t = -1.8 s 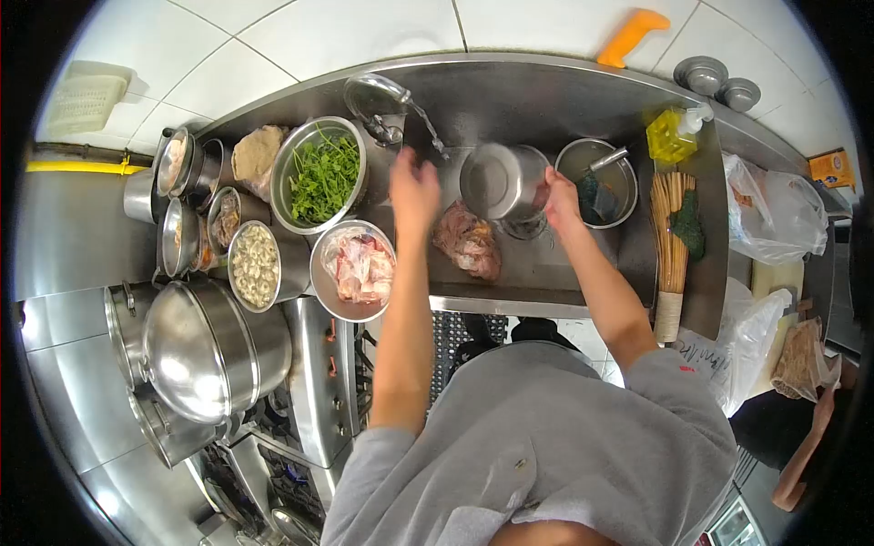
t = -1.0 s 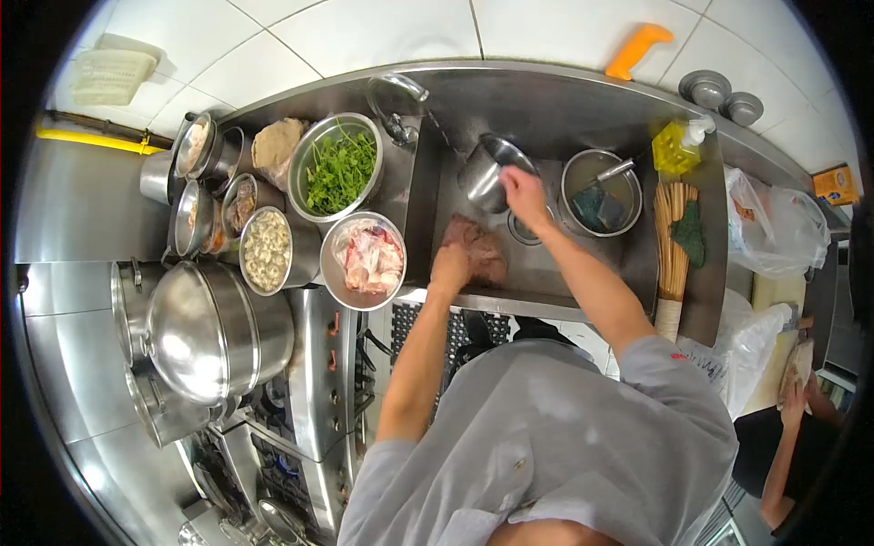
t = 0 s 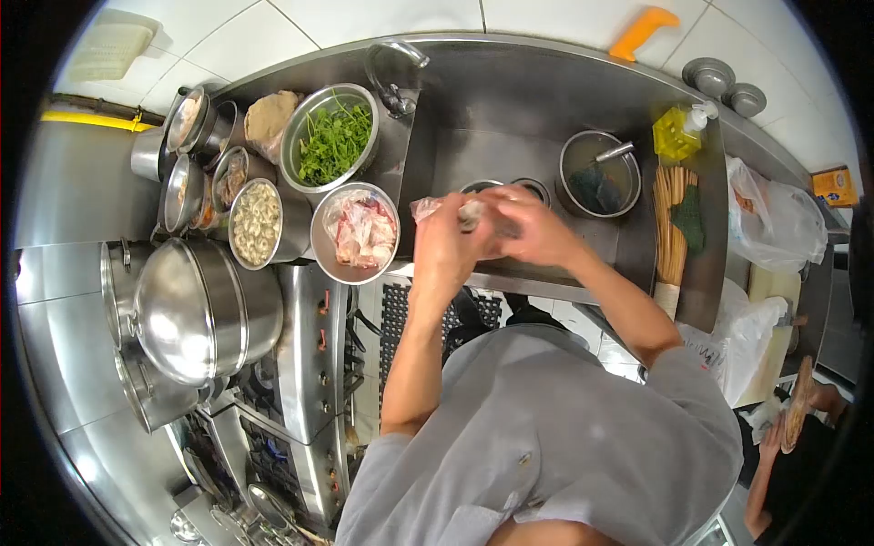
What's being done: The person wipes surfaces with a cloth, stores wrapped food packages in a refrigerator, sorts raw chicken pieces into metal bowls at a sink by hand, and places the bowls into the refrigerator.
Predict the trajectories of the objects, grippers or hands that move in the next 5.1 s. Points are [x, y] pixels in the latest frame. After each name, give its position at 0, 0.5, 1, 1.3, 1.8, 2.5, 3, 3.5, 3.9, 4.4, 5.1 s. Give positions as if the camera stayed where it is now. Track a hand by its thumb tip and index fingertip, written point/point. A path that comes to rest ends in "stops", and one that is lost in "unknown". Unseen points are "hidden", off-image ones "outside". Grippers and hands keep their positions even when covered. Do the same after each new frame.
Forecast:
pinkish clear plastic bag: [467, 221] [502, 208] [490, 173] [487, 169] [490, 164] [480, 177] [478, 187] [482, 193] [483, 166] [488, 163] [585, 423]
raw chicken pieces: [475, 238] [508, 235] [494, 208] [495, 197] [494, 170] [480, 192] [476, 202] [481, 214] [494, 207] [494, 207] [533, 248]
left hand: [483, 215]/[470, 203] [487, 189]/[473, 188] [461, 169]/[462, 150] [445, 139]/[439, 127] [465, 173]/[464, 154] [457, 195]/[455, 163] [459, 187]/[469, 175] [461, 198]/[460, 181] [477, 192]/[474, 198] [481, 164]/[470, 164] [530, 229]/[510, 210]
right hand: [499, 214]/[490, 197] [489, 181]/[494, 182] [496, 173]/[504, 167] [517, 179]/[513, 158] [510, 159]/[495, 149] [502, 166]/[491, 154] [499, 179]/[487, 174] [504, 183]/[499, 184] [480, 149]/[478, 152] [490, 177]/[492, 141] [581, 417]/[590, 406]

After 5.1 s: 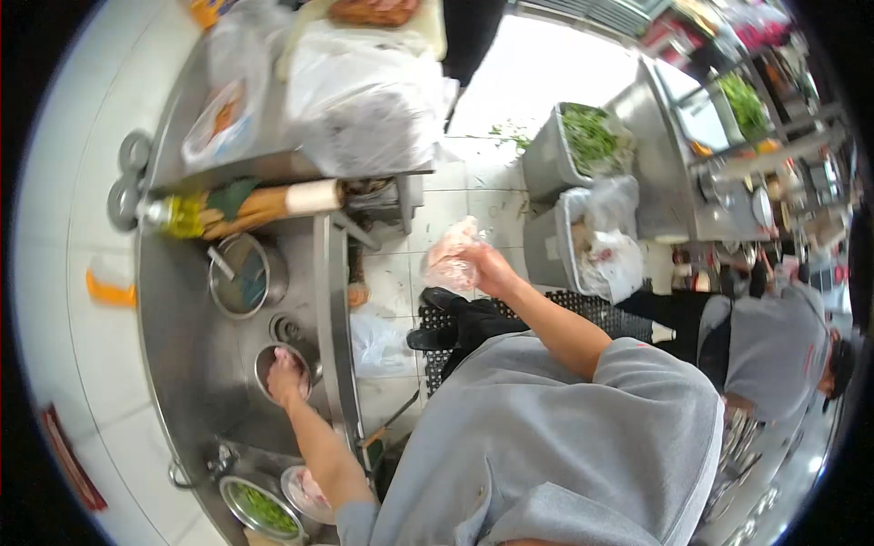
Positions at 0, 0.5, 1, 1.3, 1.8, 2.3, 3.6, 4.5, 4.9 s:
pinkish clear plastic bag: [452, 257] [614, 247] hidden hidden hidden hidden hidden hidden hidden
knotted clear plastic bag: [311, 490] [311, 490] [311, 490] [311, 490] [311, 490] [317, 512] [308, 514] [307, 517] [298, 518]
left hand: [288, 349]/[284, 362] [278, 379]/[263, 376] [265, 366]/[274, 359] [289, 391]/[276, 384] [305, 440]/[290, 441] [321, 517]/[316, 522] [312, 535]/[298, 531] [308, 535]/[301, 526] [306, 535]/[288, 537]
right hand: [458, 252]/[447, 243] [621, 244]/[621, 244] [462, 275]/[457, 251] [302, 367]/[288, 369] [278, 469]/[271, 469] [302, 536]/[305, 536] [310, 492]/[299, 494] [313, 512]/[303, 512] [294, 508]/[291, 505]

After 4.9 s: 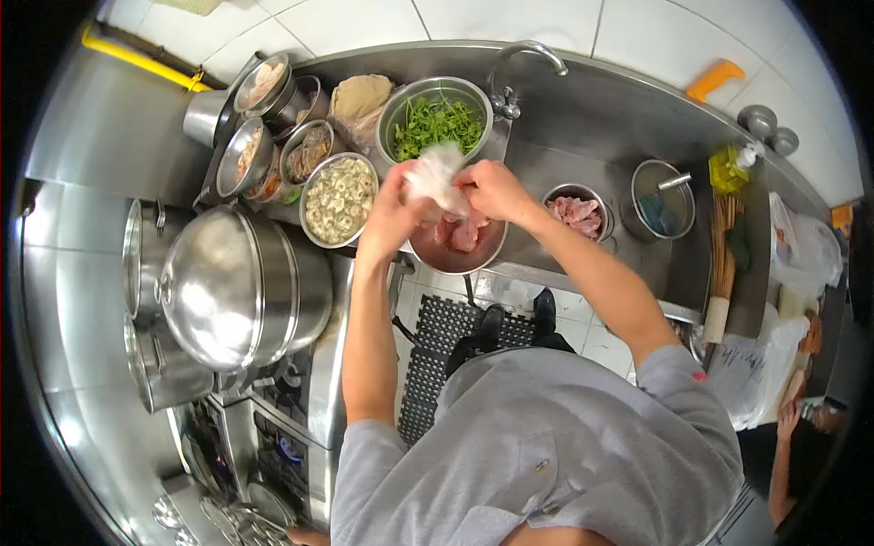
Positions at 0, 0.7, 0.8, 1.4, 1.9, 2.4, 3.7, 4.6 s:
deep round steel container: [575, 216] [575, 216] [575, 216] [575, 216] [575, 216] [575, 216] [573, 219] [630, 259]
knotted clear plastic bag: [437, 184] [508, 208] [551, 238] [566, 500] hidden hidden hidden hidden
raw chicken pieces: [459, 231] [459, 231] [459, 231] [459, 231] [484, 231] [542, 145] [573, 219] hidden
shallow steel bowl: [457, 228] [457, 228] [457, 228] [457, 228] [490, 228] [570, 156] [554, 146] [555, 180]
left hand: [429, 199]/[422, 166] [465, 237]/[472, 198] [445, 236]/[450, 206] [402, 243]/[407, 243] [452, 252]/[440, 246] [545, 168]/[534, 162] [537, 158]/[528, 155] [560, 161]/[567, 157]
right hand: [464, 194]/[463, 188] [520, 219]/[518, 204] [566, 264]/[564, 244] [551, 514]/[548, 512] [506, 262]/[491, 238] [542, 158]/[548, 131] [599, 214]/[599, 199] [547, 122]/[548, 130]

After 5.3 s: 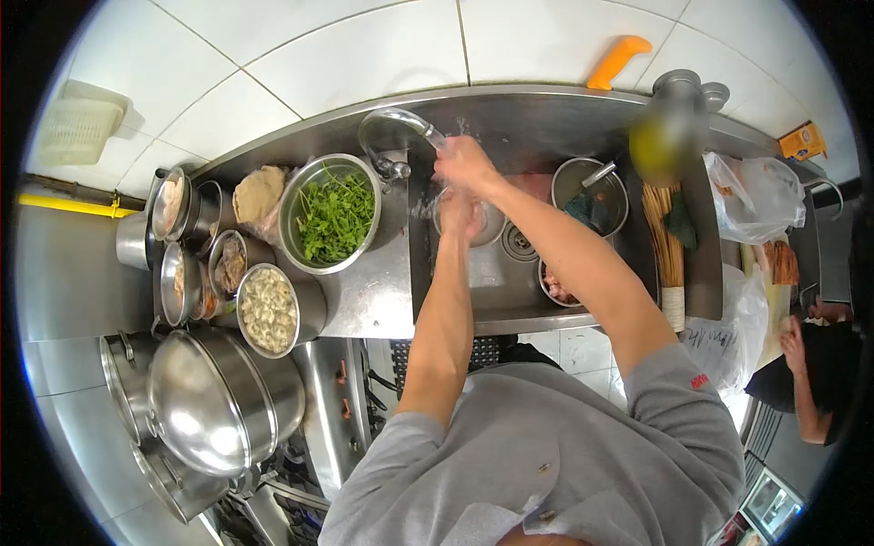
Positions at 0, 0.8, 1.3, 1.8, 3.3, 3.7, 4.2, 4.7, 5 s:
deep round steel container: [564, 277] [564, 277] [564, 277] [571, 270] [355, 309] [355, 309] [355, 309] [356, 308] [374, 347]
steel container of shrimp: [229, 265] [229, 265] [229, 265] [229, 265] [229, 265] [230, 267] [208, 257] [229, 221] [572, 386]
left hand: [459, 176]/[467, 180] [467, 179]/[465, 181] [442, 200]/[442, 191] [421, 178]/[386, 161] [325, 391]/[324, 374] [278, 404]/[276, 390] [272, 354]/[273, 353] [336, 334]/[339, 333] [356, 370]/[359, 360]
right hand: [436, 163]/[445, 163] [457, 173]/[455, 180] [457, 179]/[457, 185] [603, 260]/[608, 259] [270, 271]/[271, 259] [244, 244]/[251, 244] [224, 229]/[225, 226] [309, 184]/[312, 183] [610, 414]/[613, 426]

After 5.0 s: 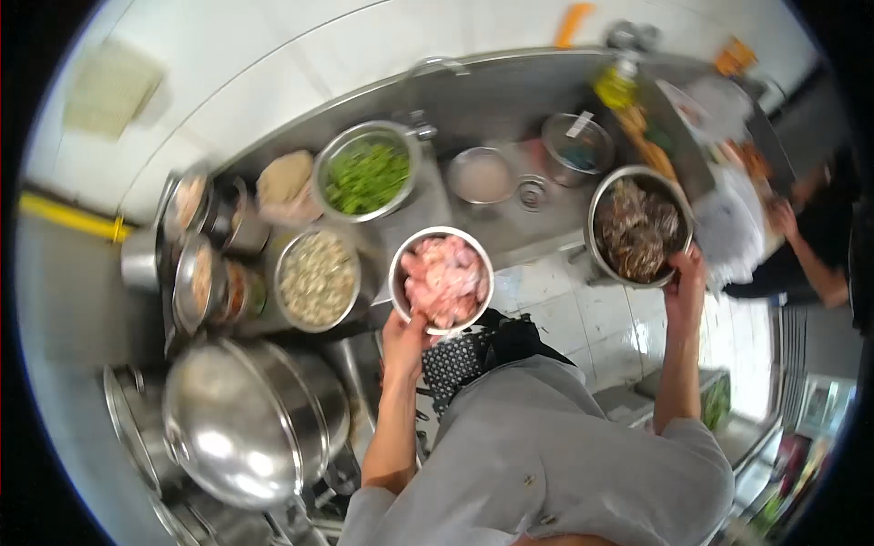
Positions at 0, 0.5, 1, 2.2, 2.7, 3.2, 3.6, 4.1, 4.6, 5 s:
deep round steel container: [441, 280] [661, 323] [777, 357] [839, 356] [835, 352] [833, 348] [831, 346] [841, 288] hidden hidden
steel container of shrimp: [639, 227] [707, 409] [738, 420] hidden hidden hidden hidden hidden [853, 271] hidden
glass refrigerator door: hidden hidden [845, 223] [845, 223] hidden hidden [850, 220] [830, 179] [839, 163] [839, 163]
left hand: [427, 311]/[426, 303] [644, 332]/[644, 323] [775, 346]/[776, 344] [841, 343]/[838, 342] unknown
right hand: [676, 254]/[684, 260] [702, 432]/[702, 438] [732, 434]/[731, 440] unknown

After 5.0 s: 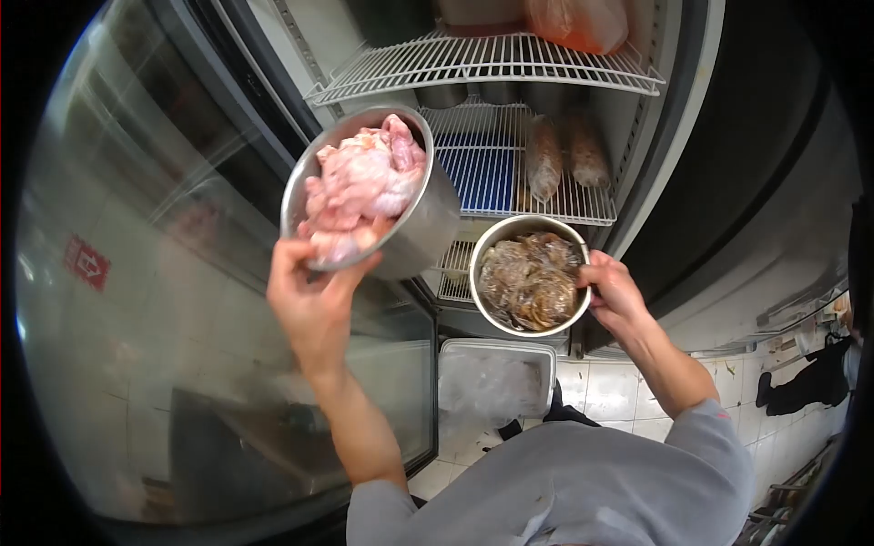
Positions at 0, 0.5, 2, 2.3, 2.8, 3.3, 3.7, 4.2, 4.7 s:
deep round steel container: [369, 191] [437, 114] hidden hidden hidden hidden hidden hidden hidden
steel container of shrimp: [530, 277] [504, 168] hidden hidden hidden hidden hidden hidden hidden
glass refrigerator door: [205, 300] [205, 300] [502, 344] [483, 422] hidden hidden hidden hidden hidden
left hand: [379, 250]/[329, 247] [431, 129]/[409, 124] outside outside outside outside unknown
right hand: [576, 280]/[597, 272] [551, 172]/[564, 170] [579, 364]/[582, 341] [527, 464]/[527, 436] [459, 539]/[452, 529] outside outside unknown

